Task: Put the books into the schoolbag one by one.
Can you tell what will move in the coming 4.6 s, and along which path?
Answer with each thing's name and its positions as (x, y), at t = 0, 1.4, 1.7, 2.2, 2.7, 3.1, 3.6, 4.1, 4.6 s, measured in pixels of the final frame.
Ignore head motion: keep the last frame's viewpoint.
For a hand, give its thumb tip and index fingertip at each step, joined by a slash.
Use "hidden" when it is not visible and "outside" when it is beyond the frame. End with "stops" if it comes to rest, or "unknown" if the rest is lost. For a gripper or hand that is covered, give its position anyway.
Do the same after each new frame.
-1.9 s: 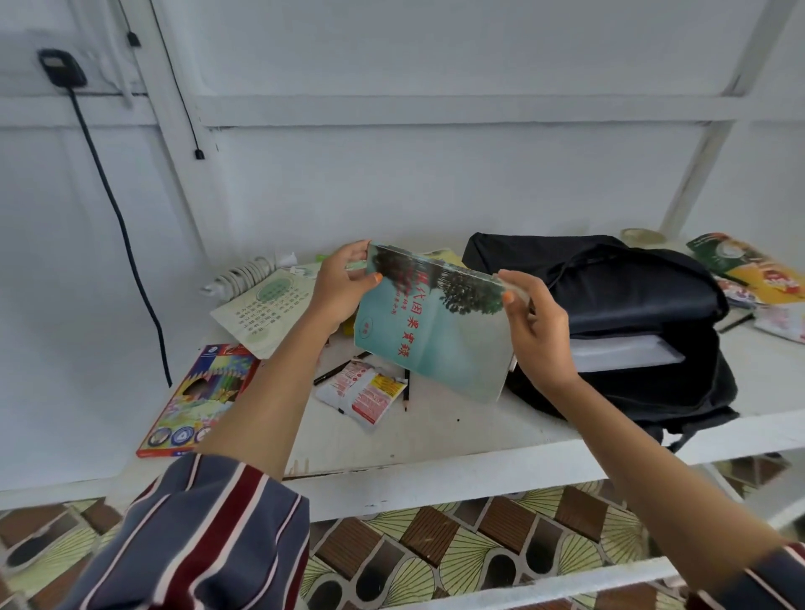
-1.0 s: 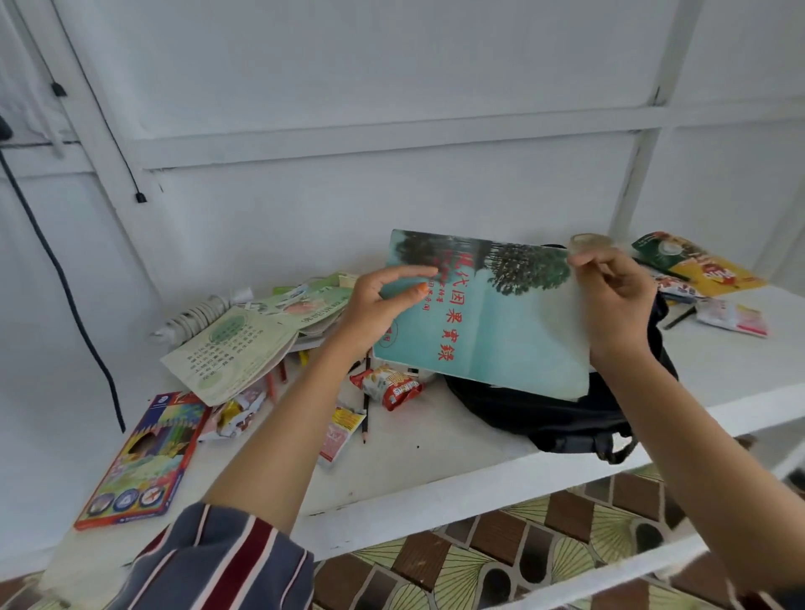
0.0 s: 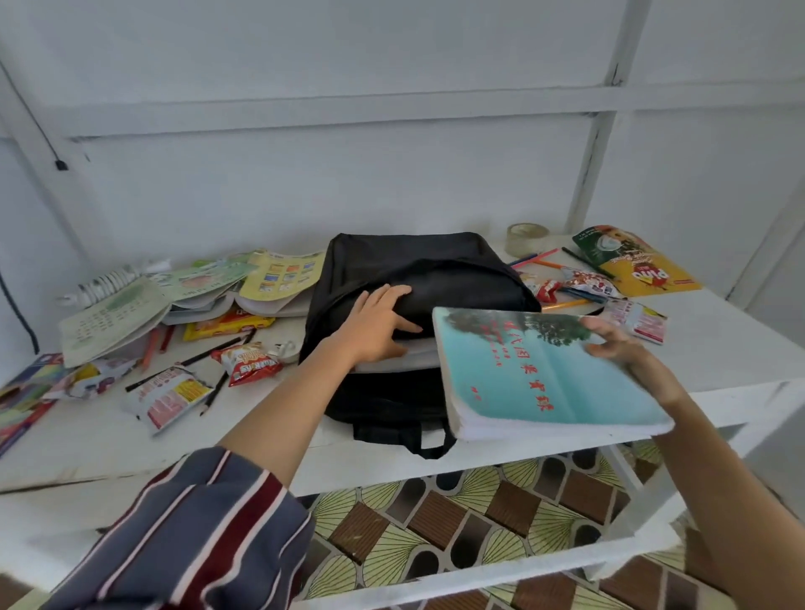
teal book with tree cover: (543, 371) (452, 309) (454, 297) (445, 295) (429, 311) hidden hidden hidden hidden
pale green book with circles and text: (148, 306) (148, 306) (148, 306) (148, 306) (148, 306) (148, 306) (148, 306) (185, 311) (188, 324)
black schoolbag: (421, 333) (420, 339) (423, 339) (426, 340) (428, 343) (430, 333) (446, 329) stops
left hand: (407, 342)/(421, 325) (410, 280)/(421, 252) (409, 278)/(421, 251) (410, 280)/(422, 251) (401, 318)/(419, 301) (397, 321)/(409, 306) (201, 273)/(205, 258) (129, 283)/(135, 270) (141, 286)/(136, 265)
right hand: (583, 354)/(571, 320) (456, 340)/(446, 323) (465, 327)/(452, 316) (457, 313)/(444, 303) (453, 325)/(442, 312) (433, 322)/(427, 300) (252, 302)/(248, 274) (156, 305)/(174, 286) (166, 297)/(177, 279)

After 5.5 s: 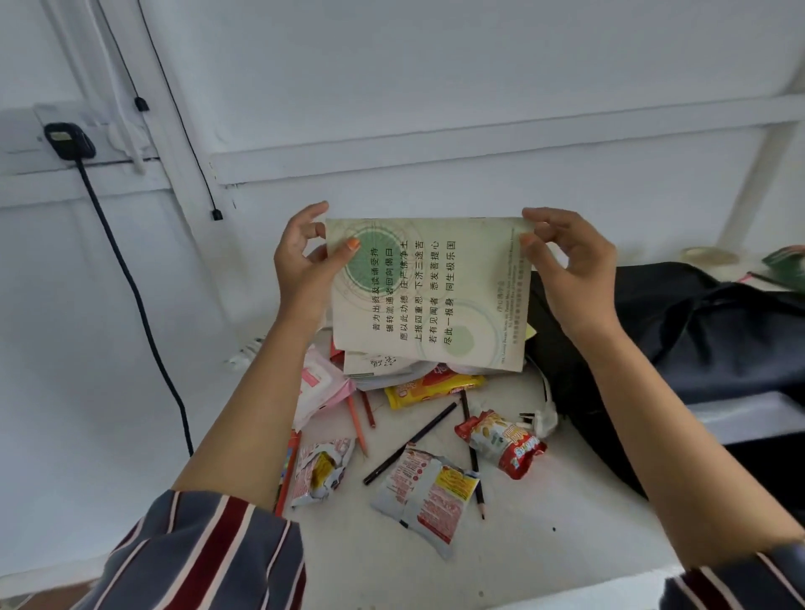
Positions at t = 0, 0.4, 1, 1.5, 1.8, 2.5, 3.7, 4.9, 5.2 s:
pale green book with circles and text: (430, 293) (551, 311) (724, 389) outside outside outside (711, 341) (756, 358) (735, 380)
black schoolbag: (698, 377) (698, 377) (698, 377) (622, 380) (628, 366) (620, 383) (631, 395) (626, 395) (632, 392)
left hand: (355, 244)/(331, 210) (492, 285)/(508, 269) (678, 349)/(689, 321) (750, 430)/(743, 409) (671, 379)/(691, 346) (707, 328)/(704, 304) (702, 324)/(706, 299) (693, 360)/(709, 345) (722, 383)/(727, 374)
right hand: (528, 233)/(526, 212) (689, 245)/(694, 238) outside outside outside outside (754, 373)/(730, 349) (760, 379)/(736, 358) (794, 380)/(775, 359)

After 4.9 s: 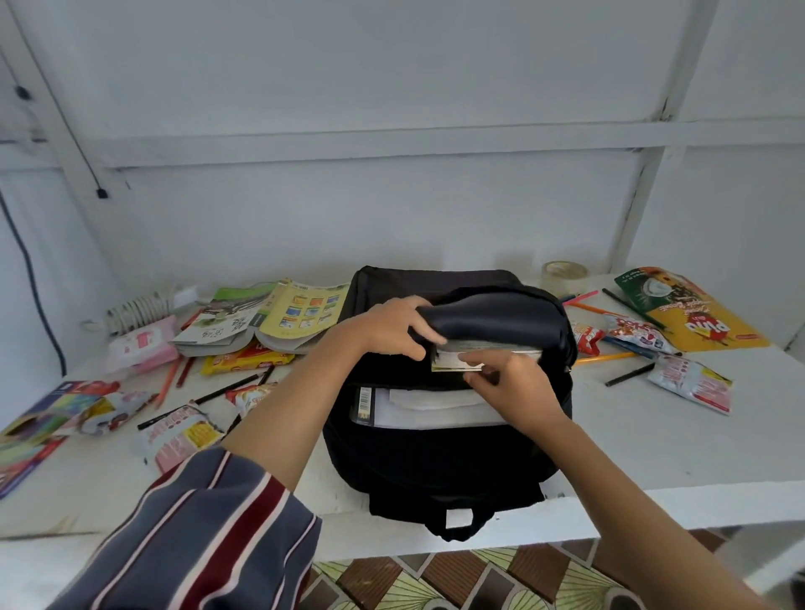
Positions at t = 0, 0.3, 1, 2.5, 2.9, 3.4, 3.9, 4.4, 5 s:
pale green book with circles and text: (475, 356) (446, 372) stops
thick green, white and yellow book: (258, 318) (258, 318) (258, 318) (267, 310) (244, 305) (226, 296) (250, 248) (305, 268) (385, 336)
black schoolbag: (450, 390) (454, 388) (488, 378) stops
left hand: (420, 352)/(444, 342) (431, 373)/(443, 367) (230, 291)/(239, 285) (285, 269)/(289, 259) (276, 253)/(278, 238) (257, 234)/(255, 218) (241, 198)/(222, 162) (273, 234)/(280, 213) (346, 289)/(351, 255)
right hand: (466, 374)/(458, 354) (453, 372)/(444, 353) (246, 327)/(252, 304) (249, 317)/(243, 304) (233, 298)/(226, 286) (228, 286)/(218, 275) (303, 230)/(279, 196) (391, 241)/(382, 196) (439, 334)/(443, 288)

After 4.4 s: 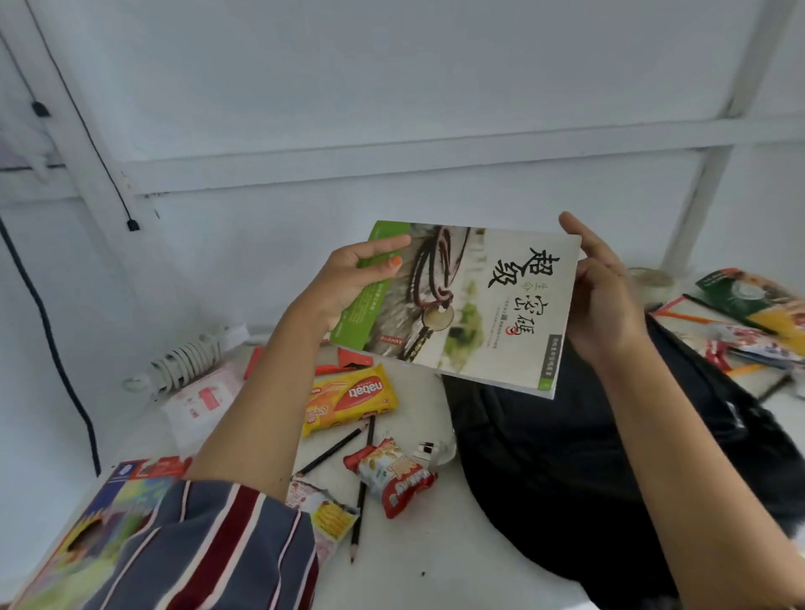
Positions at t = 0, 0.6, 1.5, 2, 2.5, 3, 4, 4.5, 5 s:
thick green, white and yellow book: (459, 306) (601, 385) outside outside (746, 471) (680, 388) (632, 370) (637, 370) (617, 360)
black schoolbag: (604, 453) (604, 453) (577, 417) (544, 409) (555, 408) (561, 409) (561, 409) (556, 408) (554, 410)
left hand: (404, 266)/(411, 240) (541, 331)/(539, 289) (584, 380)/(589, 376) (588, 455)/(613, 437) (595, 343)/(617, 322) (601, 326)/(621, 310) (596, 329)/(622, 315) stops
right hand: (571, 267)/(563, 215) (680, 380)/(665, 322) outside outside outside (741, 399)/(758, 394) (630, 436)/(612, 396) (690, 409)/(626, 398) (664, 394)/(609, 375)

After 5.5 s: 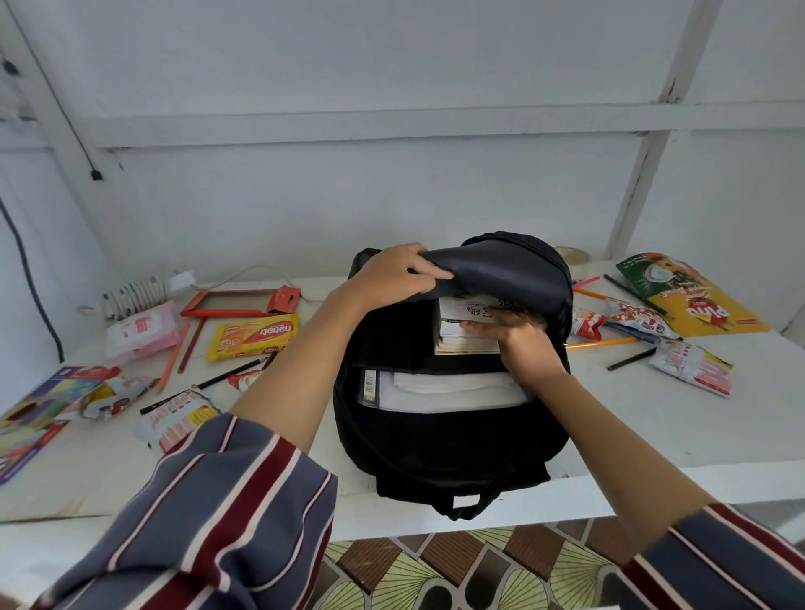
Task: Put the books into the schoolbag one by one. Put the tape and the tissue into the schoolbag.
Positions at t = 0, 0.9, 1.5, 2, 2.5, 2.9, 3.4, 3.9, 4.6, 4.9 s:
thick green, white and yellow book: (484, 318) (497, 341) stops
roll of clear tape: (572, 258) (572, 258) (572, 258) (568, 262) (572, 247) (596, 219) (628, 228) (519, 336) (408, 354) (396, 344)
black schoolbag: (453, 367) (449, 373) (385, 323) (385, 323) (385, 323) (385, 323) (385, 323) (385, 323) (460, 371) (477, 376)
left hand: (426, 279)/(457, 273) (477, 242)/(466, 264) (581, 239)/(578, 239) (557, 271)/(558, 251) (558, 257)/(558, 243) (576, 228)/(576, 213) (569, 185)/(556, 181) (419, 389)/(436, 364) (413, 312)/(428, 292) (413, 310)/(429, 291)
right hand: (507, 337)/(466, 319) (582, 313)/(565, 289) (617, 260)/(615, 242) (577, 277)/(571, 252) (582, 263)/(582, 249) (605, 237)/(608, 219) (650, 248)/(655, 225) (575, 365)/(557, 322) (412, 369)/(421, 351) (404, 355)/(420, 322)

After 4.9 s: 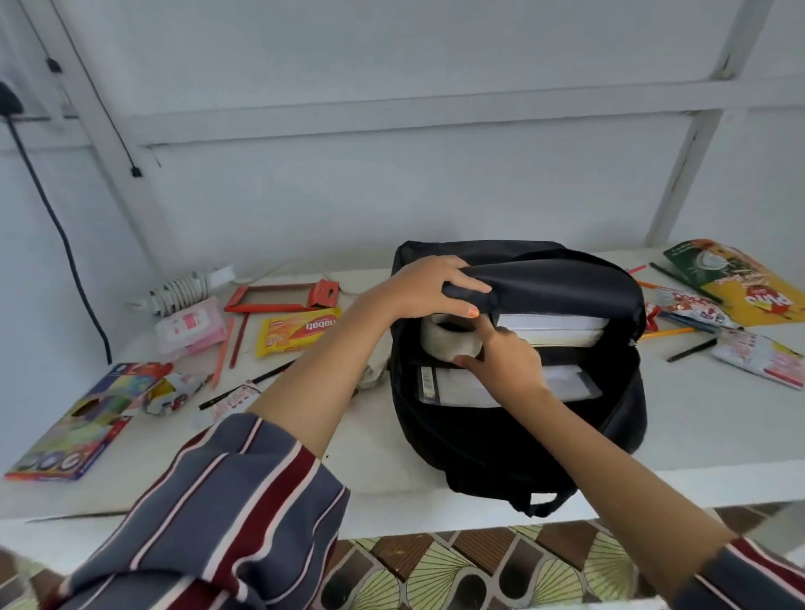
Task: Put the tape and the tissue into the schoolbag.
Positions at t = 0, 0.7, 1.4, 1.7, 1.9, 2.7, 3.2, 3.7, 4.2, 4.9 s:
pink tissue pack: (191, 327) (191, 327) (191, 327) (198, 329) (207, 330) (253, 286) (446, 331) (546, 328) (506, 383) (509, 352)
black schoolbag: (516, 367) (529, 363) (499, 324) (499, 324) (499, 324) (499, 324) (499, 324) (499, 324) (503, 358) (504, 362)
left hand: (475, 303)/(489, 283) (471, 324)/(485, 306) (177, 348)/(166, 326) (167, 336)/(161, 318) (172, 332)/(181, 320) (213, 285)/(226, 268) (406, 356)/(395, 361) (450, 363)/(445, 367) (430, 270)/(445, 271) (441, 359)/(455, 350)
right hand: (461, 349)/(475, 315) (445, 361)/(437, 344) (217, 327)/(216, 309) (193, 320)/(199, 308) (193, 321)/(201, 308) (252, 284)/(253, 261) (453, 329)/(459, 305) (575, 327)/(565, 299) (533, 376)/(509, 341) (545, 343)/(506, 318)

